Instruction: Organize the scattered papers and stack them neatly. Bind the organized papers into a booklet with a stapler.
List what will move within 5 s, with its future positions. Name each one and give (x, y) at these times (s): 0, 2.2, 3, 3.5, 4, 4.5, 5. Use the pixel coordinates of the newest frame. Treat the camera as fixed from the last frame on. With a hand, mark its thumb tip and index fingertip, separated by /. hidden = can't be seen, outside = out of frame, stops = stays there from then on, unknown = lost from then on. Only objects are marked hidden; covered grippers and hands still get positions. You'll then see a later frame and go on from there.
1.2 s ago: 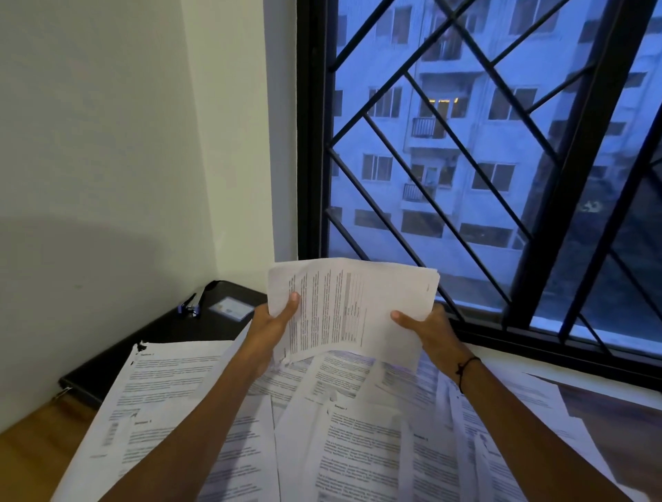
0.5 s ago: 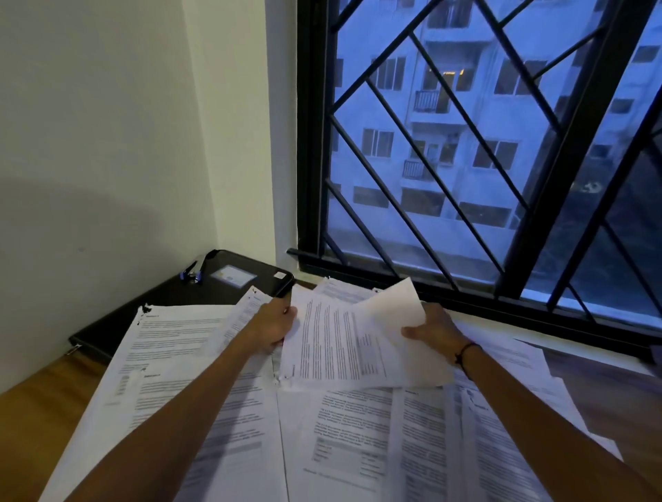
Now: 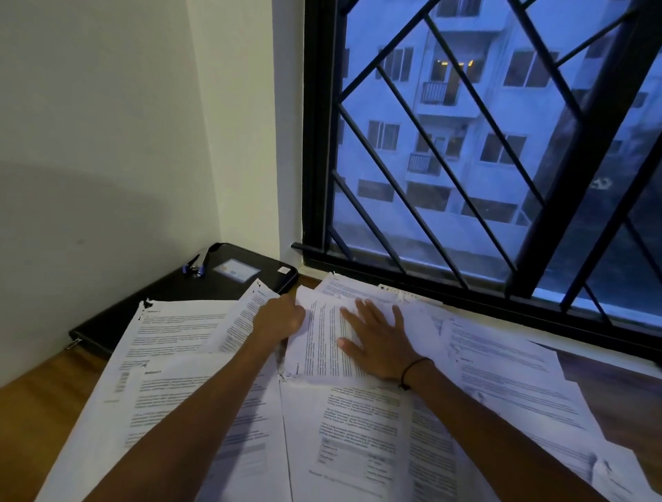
stapled set of printed pages: (362, 344) (347, 336) (366, 336) (368, 339) (368, 340) stops
small blue and silver stapler: (193, 268) (230, 245) (301, 276) (302, 278) (300, 281) stops
left hand: (298, 303)/(290, 304) (288, 295)/(294, 299) (293, 292)/(294, 291) (293, 293)/(293, 292) stops
right hand: (340, 338)/(344, 305) (233, 253)/(233, 245) (299, 287)/(294, 279) (300, 289)/(298, 279) (298, 293)/(299, 284) (298, 293)/(305, 288) (299, 290)/(306, 285)

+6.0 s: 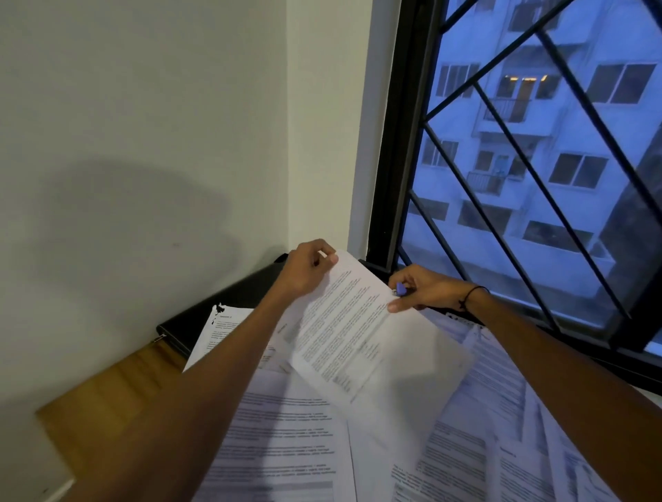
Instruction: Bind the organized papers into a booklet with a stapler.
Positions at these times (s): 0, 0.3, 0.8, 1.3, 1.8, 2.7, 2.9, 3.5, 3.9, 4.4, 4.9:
stapled set of printed pages: (370, 352) (315, 323) (278, 284) (274, 295) (280, 295) (275, 287) stops
small blue and silver stapler: (400, 289) (371, 287) (335, 284) (320, 266) (293, 280) (298, 282) stops
printed sheet with torn corner: (217, 333) (217, 333) (217, 333) (217, 333) (217, 333) (217, 333) (203, 378) (206, 391) (209, 395) (226, 380) (232, 372)
left hand: (335, 255)/(332, 262) (330, 230)/(330, 229) (309, 317)/(301, 287) (288, 307)/(277, 289) (278, 303)/(269, 287) (206, 335)/(176, 330) (216, 349)/(188, 332) (212, 373)/(203, 365) (197, 390)/(188, 385) (210, 384)/(208, 376) (224, 355)/(213, 353)
right hand: (385, 308)/(398, 303) (344, 302)/(348, 305) (310, 298)/(320, 294) (319, 276)/(329, 272) (296, 286)/(305, 275) (310, 317)/(313, 306) (301, 324)/(304, 310) (279, 347)/(289, 329) (270, 357)/(283, 320) (287, 344)/(289, 318) (288, 338)/(291, 312)

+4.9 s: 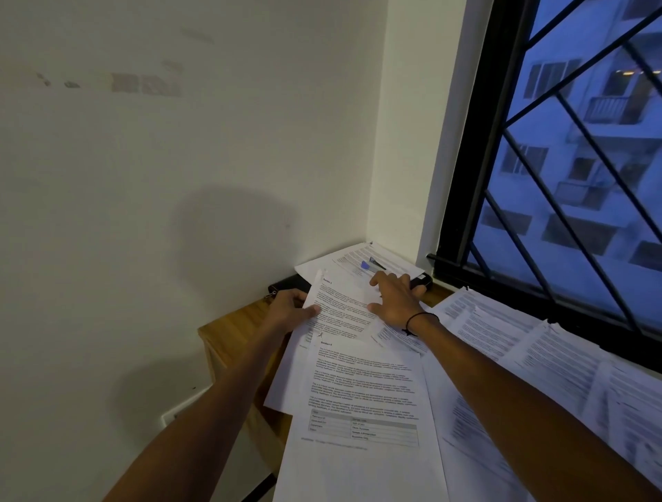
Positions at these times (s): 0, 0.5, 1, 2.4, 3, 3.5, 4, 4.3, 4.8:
printed sheet with torn corner: (326, 323) (342, 316) stops
printed white pages: hidden hidden outside outside outside outside outside outside (549, 425)
left hand: (321, 309)/(312, 307) (345, 280)/(334, 274) (422, 294)/(415, 290) (563, 351)/(562, 349) (569, 356)/(568, 352) (576, 389)/(551, 374) (568, 420)/(567, 404) (558, 396)/(555, 391) (534, 316)/(523, 318)
right hand: (369, 305)/(372, 285) (418, 294)/(415, 282) (456, 312)/(458, 301) (635, 387)/(638, 379) outside (631, 417)/(641, 400) (615, 435)/(623, 398) (624, 442)/(629, 402) (637, 449)/(636, 406)

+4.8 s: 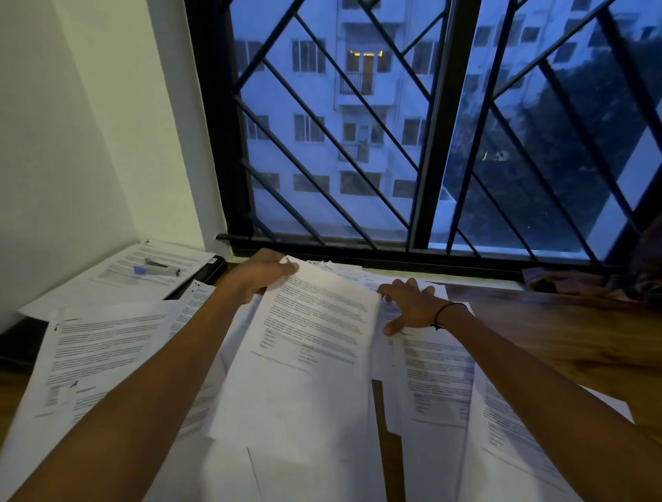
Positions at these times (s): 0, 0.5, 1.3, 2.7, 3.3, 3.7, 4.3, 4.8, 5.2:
printed white pages: (302, 357) (317, 327) (336, 332) (376, 361) (390, 356) (385, 352) (370, 348) (374, 346) (374, 339)
printed white sheet: (434, 409) (434, 409) (434, 409) (453, 321) hidden hidden hidden hidden hidden
printed white sheet: (512, 445) (512, 445) (512, 445) (512, 445) (512, 445) (505, 409) (493, 406) (505, 400) (509, 392)
left hand: (299, 265)/(294, 269) (287, 245)/(289, 247) (317, 254)/(317, 258) (388, 283)/(384, 285) (375, 276)/(378, 282) (364, 270)/(365, 274) (350, 269)/(352, 274) (352, 268)/(355, 271) (349, 262)/(354, 264)
right hand: (381, 332)/(377, 302) (381, 290)/(360, 275) (413, 289)/(414, 294) (408, 278)/(407, 278) (456, 336)/(447, 302) (478, 334)/(472, 323) (475, 323)/(469, 321) (477, 312)/(476, 312) (487, 305)/(489, 306)

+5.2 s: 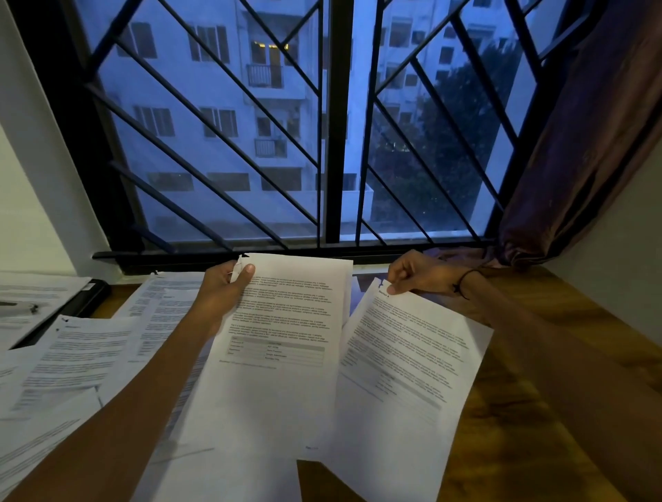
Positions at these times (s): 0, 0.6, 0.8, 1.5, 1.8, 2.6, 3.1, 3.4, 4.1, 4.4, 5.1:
printed white pages: (274, 352) (293, 345) (307, 337) (311, 313) (292, 272) (268, 264) (267, 247) (258, 221) (204, 312) (193, 327) (195, 323)
printed white sheet: (398, 383) (382, 325) (373, 315) hidden hidden hidden hidden hidden hidden hidden hidden
left hand: (253, 268)/(259, 270) (266, 251)/(271, 253) (275, 244)/(280, 247) (268, 226)/(270, 226) (233, 200)/(237, 203) (239, 233)/(235, 226) (235, 223)/(235, 224) (222, 193)/(223, 192) (177, 275)/(177, 272) (170, 289)/(170, 288) (178, 286)/(176, 287)
right hand: (390, 291)/(392, 292) (350, 228)/(352, 230) (319, 229)/(321, 231) (295, 215)/(306, 214) (333, 231)/(329, 213) (291, 238)/(293, 226) (286, 239)/(286, 223) (285, 209)/(283, 196) (280, 259)/(281, 272) (302, 301)/(303, 282) (299, 296)/(308, 272)

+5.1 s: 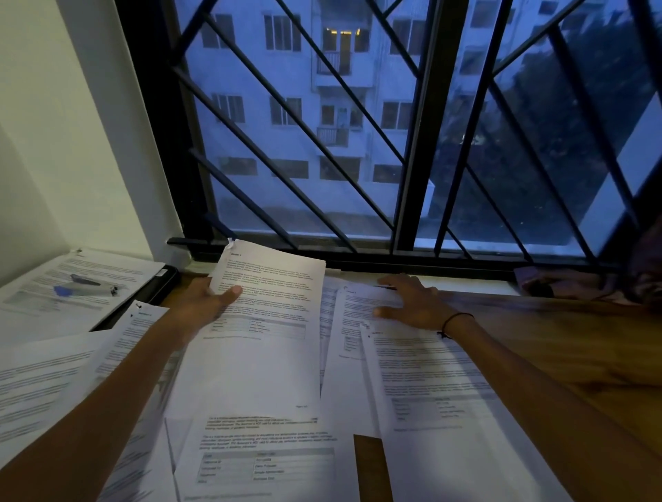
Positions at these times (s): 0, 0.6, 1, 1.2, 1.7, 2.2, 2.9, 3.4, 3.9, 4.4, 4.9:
printed white pages: (257, 326) (263, 327) (263, 330) (262, 327) (302, 324) (322, 316) (303, 273) (280, 249) (282, 242) (290, 236) (285, 257)
printed white sheet: (354, 352) (354, 352) (362, 346) (363, 341) (391, 300) (399, 289) hidden hidden hidden hidden hidden
left hand: (243, 285)/(240, 285) (248, 284)/(246, 280) (251, 285)/(246, 281) (251, 284)/(250, 279) (287, 275)/(291, 270) (304, 272)/(305, 262) (273, 239)/(272, 222) (263, 232)/(253, 209) (260, 234)/(258, 219) (247, 197)/(239, 149) (221, 238)/(221, 233)
right hand: (370, 312)/(378, 281) (379, 313)/(385, 284) (386, 293)/(390, 287) (389, 285)/(392, 278) (375, 261)/(380, 257) (362, 237)/(362, 233) (336, 245)/(338, 220) (311, 229)/(313, 210) (308, 241)/(308, 227) (331, 203)/(313, 207) (350, 236)/(355, 229)

